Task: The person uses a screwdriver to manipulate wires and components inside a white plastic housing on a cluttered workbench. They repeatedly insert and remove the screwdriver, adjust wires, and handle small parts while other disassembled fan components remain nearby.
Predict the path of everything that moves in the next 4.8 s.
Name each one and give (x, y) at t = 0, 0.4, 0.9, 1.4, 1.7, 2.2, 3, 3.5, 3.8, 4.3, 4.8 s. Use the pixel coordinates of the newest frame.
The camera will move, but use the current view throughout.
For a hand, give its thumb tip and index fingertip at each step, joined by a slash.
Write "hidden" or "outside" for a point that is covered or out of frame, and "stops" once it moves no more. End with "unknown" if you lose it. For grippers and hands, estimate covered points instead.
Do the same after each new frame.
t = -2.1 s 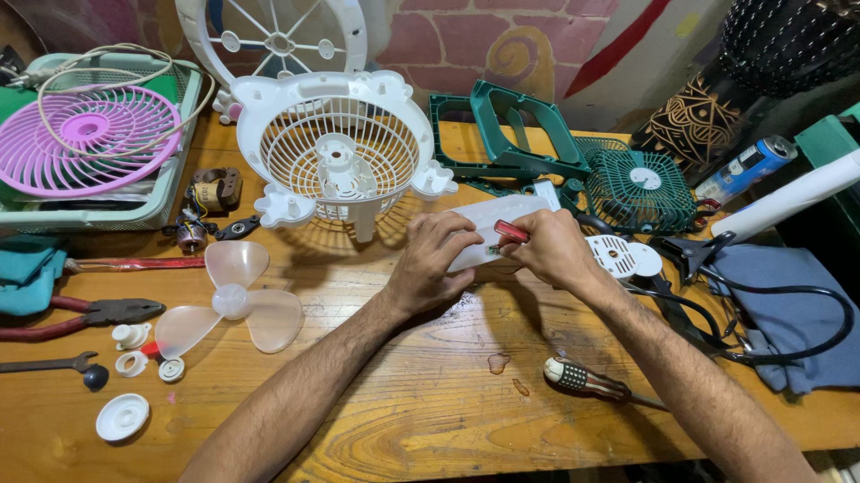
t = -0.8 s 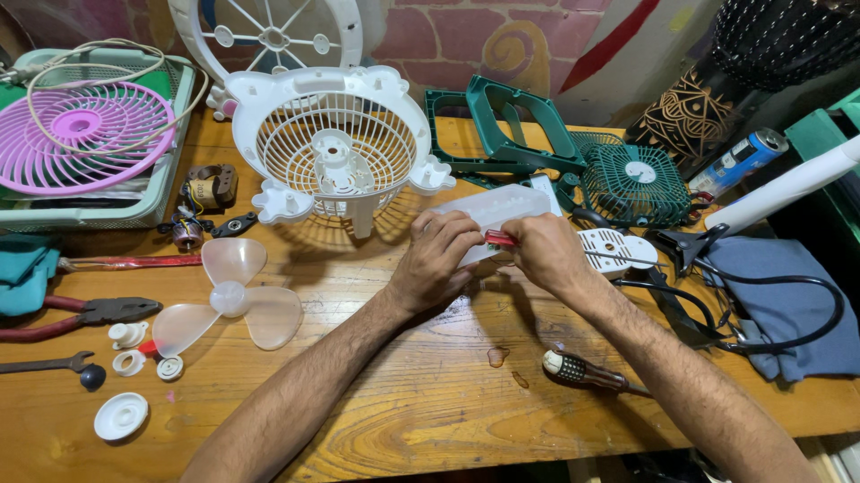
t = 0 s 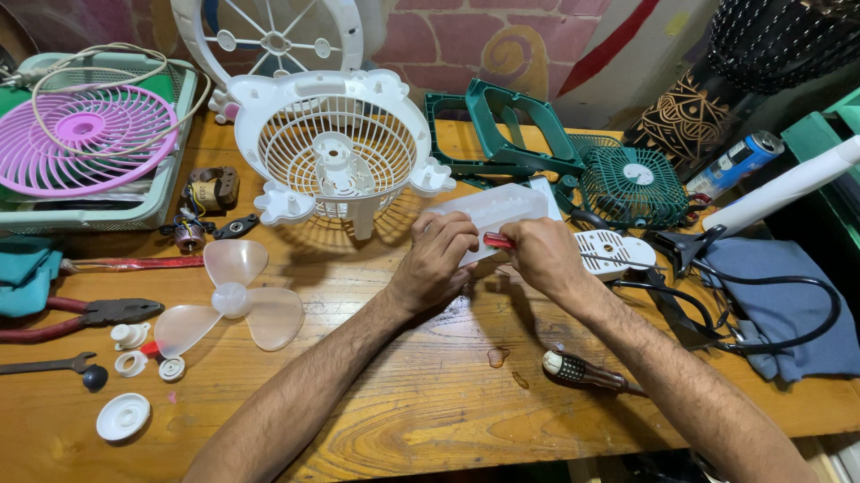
red-handled screwdriver: (500, 241) (502, 239) (494, 241) (495, 231) (496, 225) (491, 214) (485, 206) (522, 185) (610, 204) (609, 198) (601, 192)
small green circuit board with wires: (486, 251) (489, 249) (489, 249) (492, 246) (492, 244) stops
left hand: (477, 263)/(475, 247) (477, 262)/(476, 247) (477, 256)/(476, 247) (480, 262)/(476, 250) (477, 262)/(477, 247) (473, 257)/(474, 239) (470, 270)/(489, 235) stops
right hand: (508, 243)/(507, 243) (506, 244)/(503, 238) (508, 237)/(508, 242) (501, 237)/(509, 232) (499, 241)/(510, 229) (499, 236)/(507, 218) (498, 234)/(506, 217) (493, 202)/(514, 197) (640, 84)/(617, 100) (703, 151)/(662, 143) (689, 145)/(651, 135)

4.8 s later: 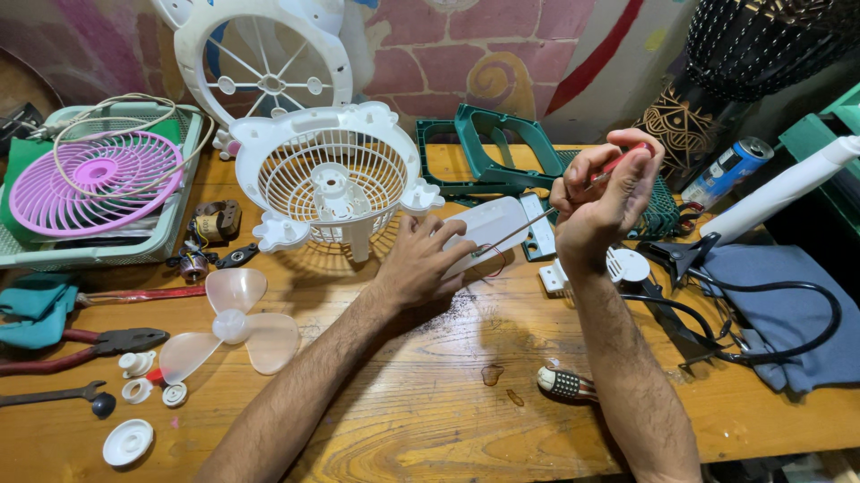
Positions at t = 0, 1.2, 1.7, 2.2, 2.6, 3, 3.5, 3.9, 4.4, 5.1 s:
red-handled screwdriver: (571, 203) (563, 196) (561, 187) (566, 185) (589, 186) (592, 184) (554, 186) (526, 225) (538, 244) (574, 227)
right hand: (648, 153)/(615, 144) (628, 147)/(597, 143) (611, 158)/(585, 133) (597, 148)/(607, 132) (639, 153)/(654, 126) (624, 150)/(649, 130) (545, 170)/(583, 133) (528, 224)/(526, 197) (508, 250)/(526, 224) (577, 220)/(604, 197)

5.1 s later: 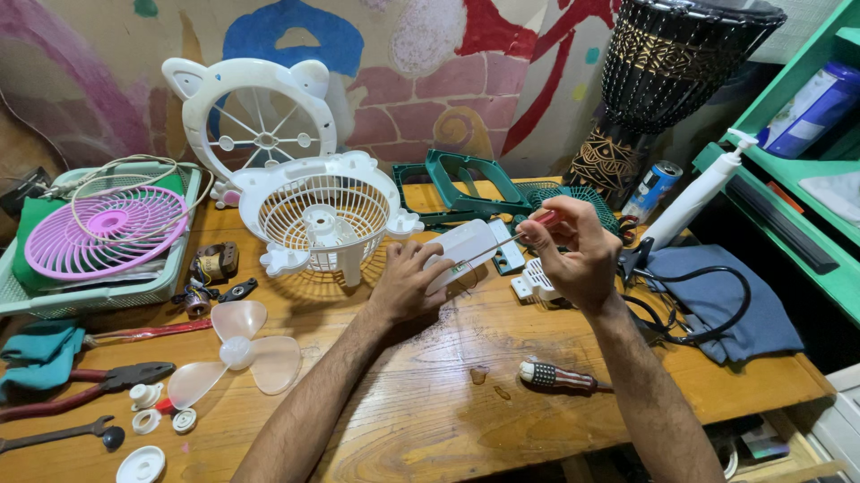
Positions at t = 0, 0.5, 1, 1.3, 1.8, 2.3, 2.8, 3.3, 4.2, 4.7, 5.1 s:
red-handled screwdriver: (527, 229) (539, 208) (475, 264) (480, 261) stops
right hand: (529, 224)/(546, 204) (518, 208)/(524, 202) (464, 269)/(478, 269) (468, 267)/(480, 271) (470, 264)/(476, 263) stops

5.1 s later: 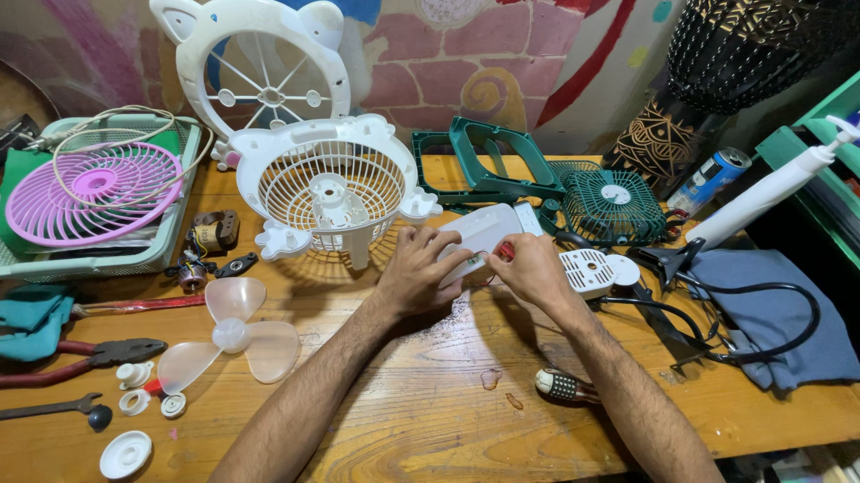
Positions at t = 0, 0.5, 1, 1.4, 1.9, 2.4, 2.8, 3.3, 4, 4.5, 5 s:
red-handled screwdriver: (507, 250) (594, 236) (565, 219) (560, 220) (555, 218) (554, 216) (553, 215) (554, 215) (548, 221) (570, 220) (570, 219)
right hand: (484, 258)/(495, 257) (601, 173)/(588, 173) (622, 197)/(604, 180) (602, 196)/(586, 176) (591, 195)/(576, 176) (586, 195)/(573, 176) (585, 196)/(573, 177) (585, 195)/(574, 176) (585, 208)/(569, 180) (615, 200)/(603, 178) (616, 201)/(603, 180)

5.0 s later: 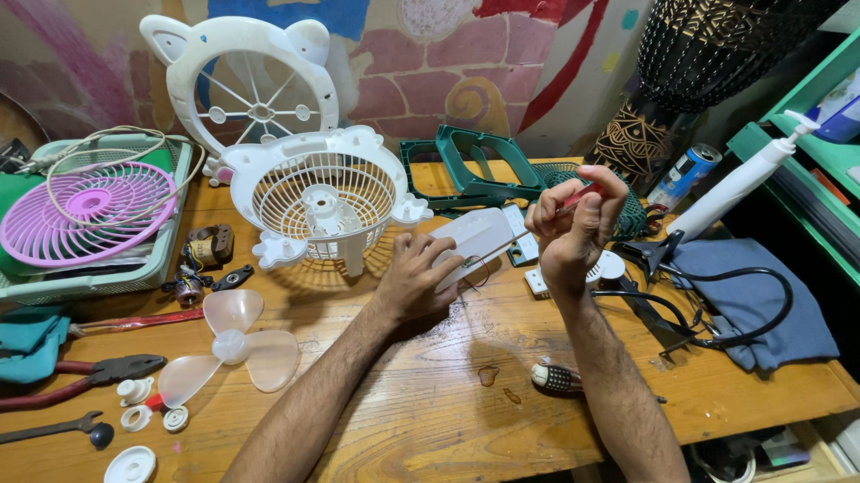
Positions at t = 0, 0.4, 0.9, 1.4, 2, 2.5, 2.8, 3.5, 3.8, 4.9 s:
red-handled screwdriver: (552, 216) (559, 218) (559, 217) (559, 218) (551, 212) (596, 180) (499, 226) (486, 249) (496, 236) (511, 281)
small green circuit board with wires: (470, 260) (469, 260) (468, 261) (467, 261) (466, 261) (465, 263) (465, 263) (463, 257) (469, 252) (499, 302)
left hand: (459, 284)/(460, 258) (457, 282)/(457, 258) (453, 284)/(458, 258) (452, 284)/(457, 260) (453, 285)/(458, 260) (453, 284)/(458, 259) (447, 283)/(456, 259) (449, 279)/(453, 252) (447, 276)/(451, 250) (485, 301)/(480, 298)
right hand: (594, 196)/(581, 177) (604, 203)/(591, 180) (606, 202)/(591, 184) (604, 203)/(589, 185) (587, 199)/(576, 177) (574, 159)/(586, 137) (483, 231)/(494, 227) (479, 258)/(486, 258) (484, 244)/(493, 248) (510, 295)/(526, 292)

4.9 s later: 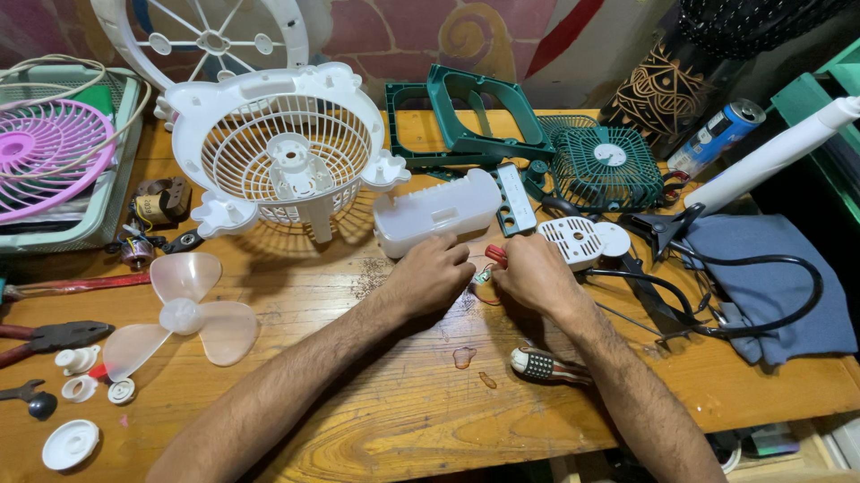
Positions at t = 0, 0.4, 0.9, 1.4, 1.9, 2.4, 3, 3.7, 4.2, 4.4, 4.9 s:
red-handled screwdriver: (497, 255) (508, 251) (529, 248) (515, 259) (504, 270) (538, 259) (508, 221) (484, 225) (497, 198) (478, 207) (472, 215)
white plastic housing: (435, 213) (435, 213) (435, 213) (435, 213) (435, 213) (435, 213) (435, 213) (435, 213) (455, 215) (452, 213) (439, 226)
small green circuit board with wires: (481, 278) (479, 279) (487, 284) (491, 284) (484, 294) (511, 307) (459, 216) (442, 214) (447, 210) (443, 214) (443, 225)
left hand: (467, 275)/(461, 271) (473, 268)/(467, 262) (495, 252)/(491, 241) (492, 293)/(474, 276) (491, 290)/(482, 278) (493, 279)/(494, 264) (462, 216)/(460, 207) (448, 212)/(450, 198) (454, 217)/(447, 203) (447, 222)/(442, 206) (435, 264)/(428, 206)
right hand: (494, 270)/(512, 267) (493, 267)/(505, 262) (508, 257)/(500, 243) (511, 272)/(511, 265) (500, 286)/(505, 281) (519, 278)/(513, 277) (509, 233)/(509, 225) (487, 230)/(486, 229) (465, 221)/(472, 218) (450, 225)/(452, 215) (460, 230)/(453, 222)

